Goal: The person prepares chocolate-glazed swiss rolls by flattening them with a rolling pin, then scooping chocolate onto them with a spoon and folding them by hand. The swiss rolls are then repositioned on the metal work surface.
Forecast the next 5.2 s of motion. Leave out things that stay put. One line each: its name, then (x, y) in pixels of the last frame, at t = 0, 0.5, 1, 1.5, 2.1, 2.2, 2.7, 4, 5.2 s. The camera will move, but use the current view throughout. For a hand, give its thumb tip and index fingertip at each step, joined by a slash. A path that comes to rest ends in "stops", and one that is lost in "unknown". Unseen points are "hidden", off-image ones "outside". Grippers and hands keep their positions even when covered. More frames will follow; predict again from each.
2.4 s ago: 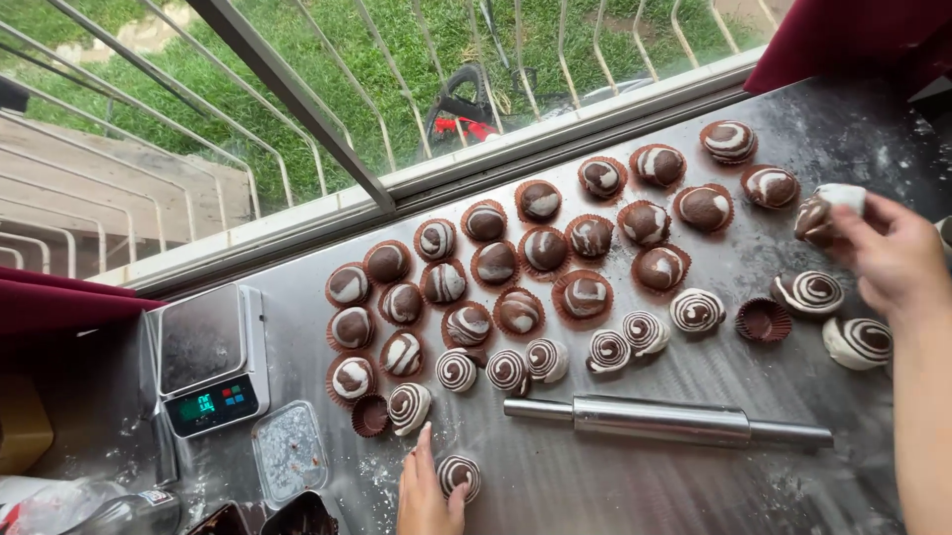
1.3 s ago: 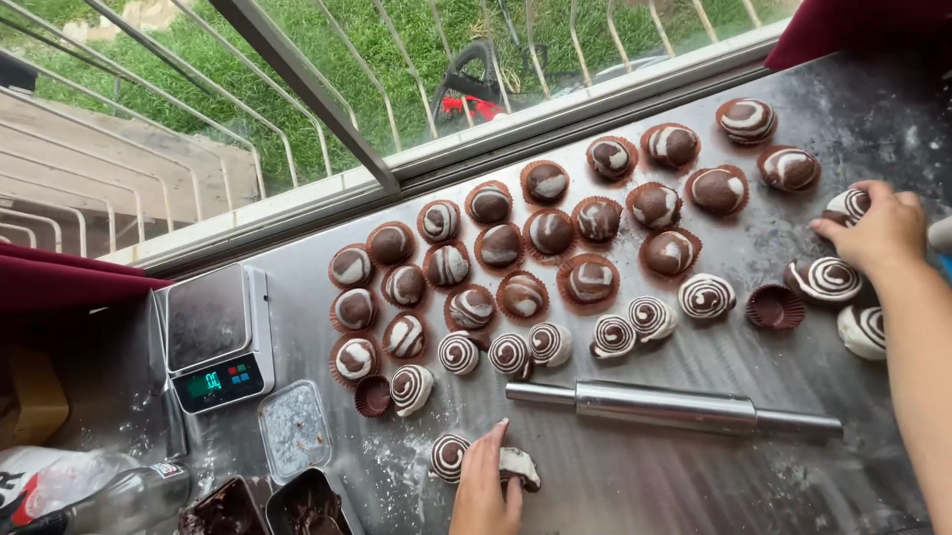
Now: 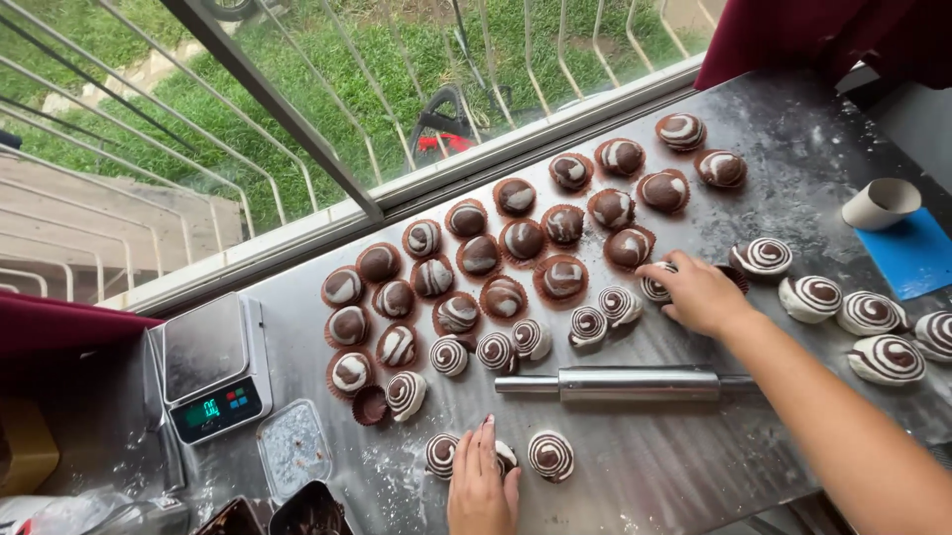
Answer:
chocolate and white swirl roll: (657, 281) (736, 230) (654, 379) (613, 451) stops
chocolate and white swirl roll: (619, 306) (619, 306) (619, 306) (619, 306) (654, 317) (644, 332) (510, 424) (461, 416) (459, 402)
chocolate and white swirl roll: (588, 325) (588, 325) (588, 325) (588, 325) (588, 325) (588, 325) (588, 325) (527, 404) (772, 214)
left hand: (517, 475)/(486, 421) (507, 476)/(471, 423) (506, 475)/(472, 424) (524, 472)/(494, 419) (517, 449)/(482, 402) (531, 438)/(494, 390) (519, 425)/(474, 392) (463, 414)/(435, 386) (467, 435)/(440, 402)
right hand: (669, 310)/(643, 269) (763, 223)/(722, 206) (664, 404)/(625, 363) (612, 376)/(598, 336) (679, 309)/(648, 282) (671, 333)/(640, 297) (547, 424)/(533, 361) (531, 428)/(514, 387) (752, 236)/(769, 192)

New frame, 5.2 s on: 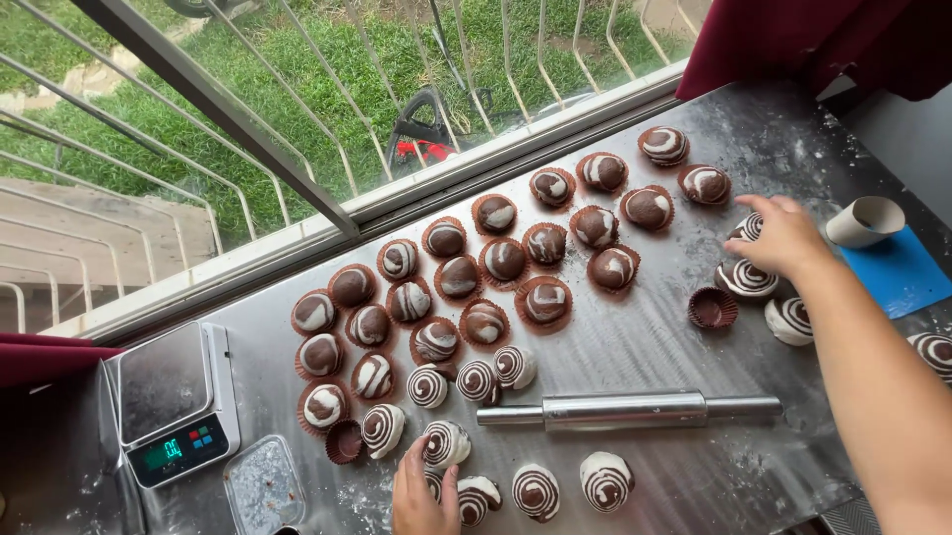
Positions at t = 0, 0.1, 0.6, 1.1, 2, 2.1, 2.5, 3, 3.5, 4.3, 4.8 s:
chocolate and white swirl roll: (747, 276) (747, 276) (729, 256) (563, 406) (548, 446) (547, 442) (535, 438) (533, 434) (549, 430) (801, 245) (801, 257)
left hand: (452, 468)/(422, 435) (448, 466)/(419, 435) (449, 449)/(421, 423) (526, 418)/(494, 370) (516, 421)/(489, 386) (512, 426)/(491, 386) (523, 439)/(486, 390) (546, 463)/(493, 394) (567, 472)/(509, 383) (525, 460)/(455, 398) (460, 456)/(410, 414)
right hand: (729, 250)/(743, 206) (741, 263)/(741, 214) (717, 276)/(726, 240) (567, 437)/(552, 386) (558, 478)/(537, 424) (559, 474)/(538, 419) (557, 486)/(524, 415) (545, 455)/(537, 427) (555, 430)/(537, 392) (774, 262)/(805, 215) (662, 326)/(658, 315)

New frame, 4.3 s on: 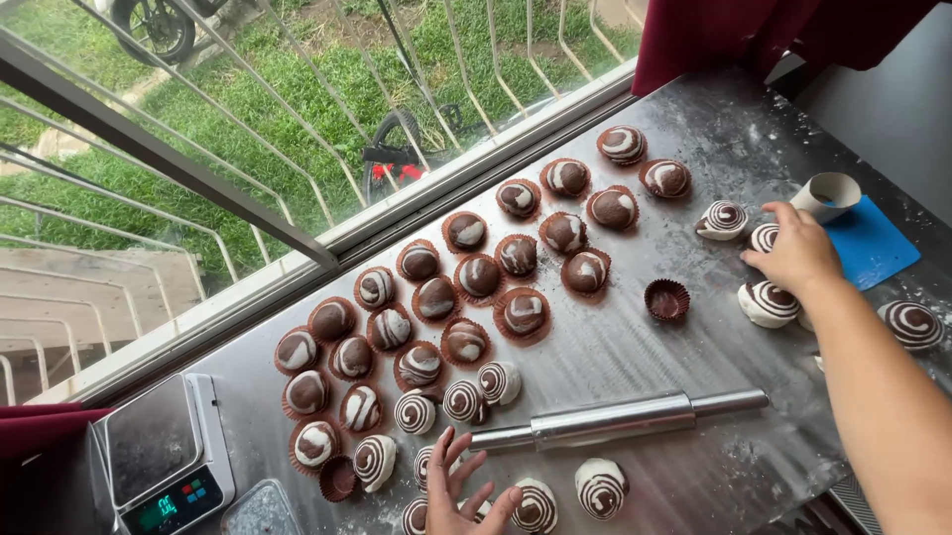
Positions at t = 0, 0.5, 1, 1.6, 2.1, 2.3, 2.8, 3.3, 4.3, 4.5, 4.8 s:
chocolate and white swirl roll: (498, 382) (498, 382) (498, 382) (498, 382) (498, 382) (498, 382) (493, 398) (519, 394) (487, 443) (518, 400) (675, 254)
left hand: (515, 487)/(442, 430) (452, 489)/(399, 451) (435, 490)/(385, 457) (431, 492)/(381, 461) (428, 495)/(379, 462) (441, 499)/(392, 462) (399, 523)/(350, 494) (454, 493)/(394, 451) (457, 441)/(426, 415) (427, 451)/(397, 428) (392, 506)/(370, 483)
right hand: (744, 258)/(768, 209) (637, 337)/(631, 326) (819, 361)/(792, 326) (910, 346)/(895, 323) (914, 363)/(884, 345) (841, 354)/(822, 345) (513, 421)/(477, 377) (546, 377)/(523, 359) (530, 412)/(503, 390) (552, 386)/(530, 356) (662, 268)/(681, 243)

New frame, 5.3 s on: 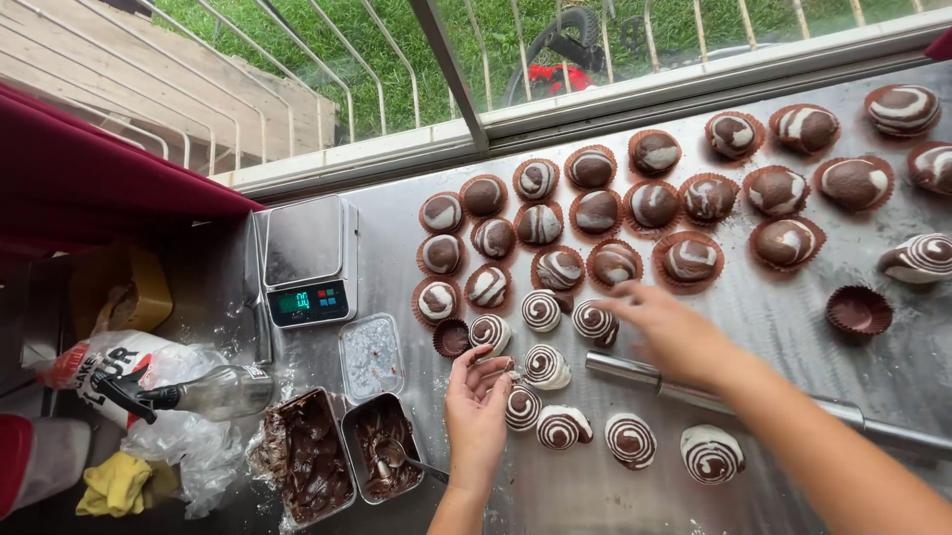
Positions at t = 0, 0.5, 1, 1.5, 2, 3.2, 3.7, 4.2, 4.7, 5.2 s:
steel rolling pin: (759, 406) (759, 406) (759, 406) (759, 406) (759, 406) (759, 406) (741, 408) (857, 441) (885, 377) (863, 379)
chocolate and white swirl roll: (593, 321) (666, 303) outside (714, 352) hidden (676, 320) (676, 320) (676, 320) (676, 320) (670, 315)
chocolate and white swirl roll: (540, 311) (540, 311) (540, 311) (540, 311) (540, 311) (576, 339) (580, 325) stops
left hand: (506, 377)/(490, 348) (502, 374)/(483, 345) (515, 373)/(499, 342) (667, 358)/(667, 330) (533, 410)/(536, 386) (490, 380)/(493, 358) (497, 378)/(500, 357) (503, 381)/(505, 357) (499, 385)/(488, 357) (504, 398)/(486, 364)
right hand: (645, 334)/(606, 295) (674, 318)/(661, 281) outside (737, 363)/(714, 321) (633, 337)/(615, 290) (591, 364)/(575, 318) (803, 451)/(792, 386) (869, 515)/(925, 480) (861, 443)/(939, 454) (651, 357)/(662, 296)

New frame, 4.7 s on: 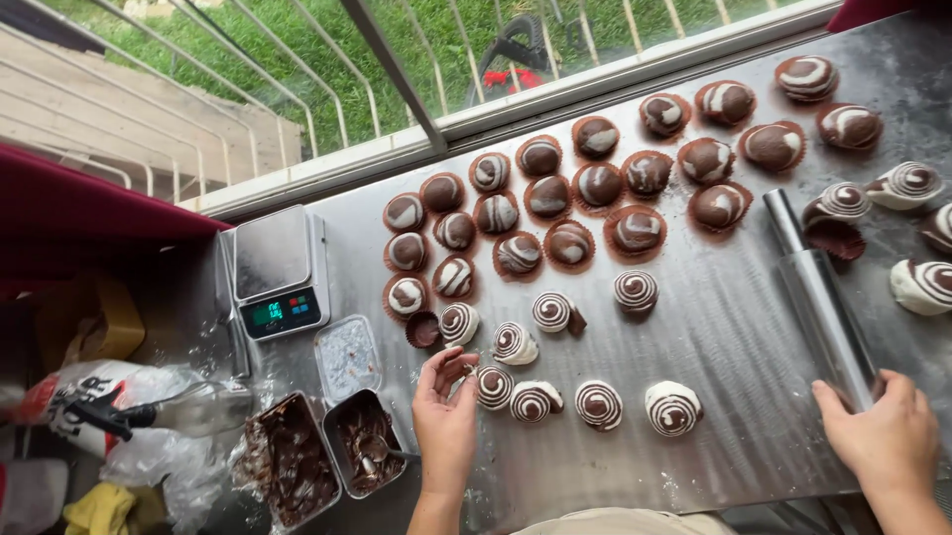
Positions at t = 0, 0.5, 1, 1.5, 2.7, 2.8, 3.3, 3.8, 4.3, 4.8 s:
chocolate and white swirl roll: (672, 409) (672, 409) (672, 409) (672, 409) (672, 409) (672, 409) (672, 409) (672, 409) (672, 409) (678, 383)
chocolate and white swirl roll: (513, 343) (513, 343) (513, 343) (513, 343) (513, 343) (513, 343) (513, 343) (536, 317) (682, 330) (678, 327)
chocolate and white swirl roll: (458, 322) (458, 322) (458, 322) (458, 322) (562, 316) (590, 318) (607, 326) stops
left hand: (473, 377)/(460, 352) (478, 388)/(458, 358) (456, 388)/(449, 366) (423, 386)/(410, 364) (479, 355)/(466, 334) (479, 361)/(466, 338) (453, 371)/(445, 349) (446, 377)/(433, 353) (509, 343)/(505, 318) (503, 351)/(501, 316)
right hand: (818, 392)/(887, 391) (616, 335)/(619, 275) (668, 265)/(631, 263) (556, 322)/(553, 284) (580, 319)/(560, 298) (592, 336)/(582, 298) (529, 357)/(491, 333) (552, 306)/(522, 290) (670, 350)/(670, 306) (674, 409)/(664, 365)

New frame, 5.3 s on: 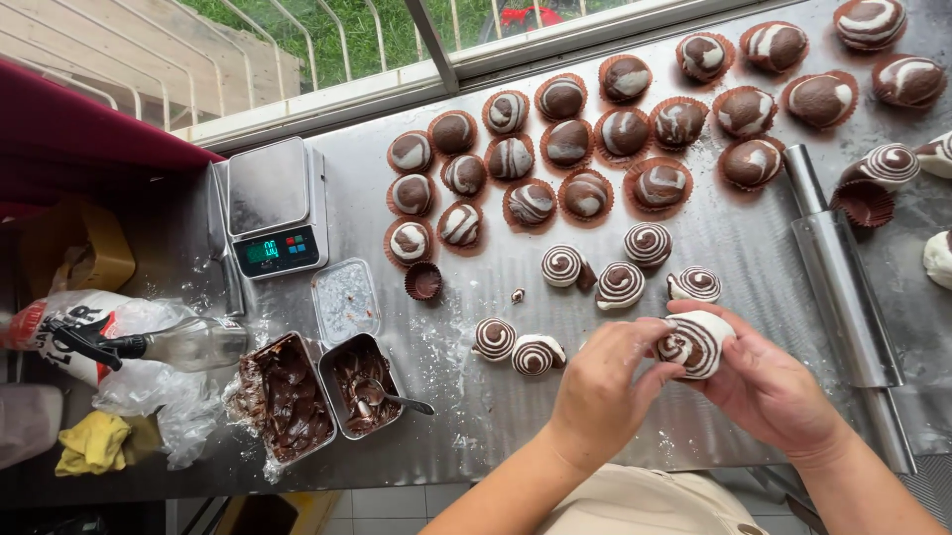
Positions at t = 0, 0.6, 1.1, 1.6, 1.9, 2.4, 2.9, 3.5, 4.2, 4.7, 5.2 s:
chocolate and white swirl roll: (537, 355) (537, 355) (537, 355) (537, 355) (537, 355) (537, 355) (537, 355) (537, 355) (541, 357) (544, 359) (559, 396)
chocolate and white swirl roll: (693, 345) (762, 302) (926, 288) (936, 247) (927, 192) (938, 205) (938, 205) hidden hidden hidden hidden
small dough scrap: (518, 296) (518, 296) (518, 296) (518, 296) (518, 296) (518, 296) (518, 296) (509, 296) (600, 340) (673, 309) (648, 331)
left hand: (675, 369)/(661, 324) (577, 313)/(557, 283) (488, 316)/(479, 297) (489, 318)/(480, 298) (485, 320)/(475, 299) (484, 315)/(474, 295) (498, 293)/(497, 271) (510, 297)/(507, 265) (599, 346)/(571, 286) (521, 364)/(551, 314) (545, 417)/(545, 309)
right hand: (731, 331)/(675, 305) (778, 306)/(762, 270) (895, 308)/(933, 270) (908, 266)/(941, 229) (908, 218)/(929, 171) outside (843, 272)/(832, 255) (622, 293)/(603, 263) (611, 352)/(599, 328) (676, 310)/(673, 305) (654, 336)/(655, 327)

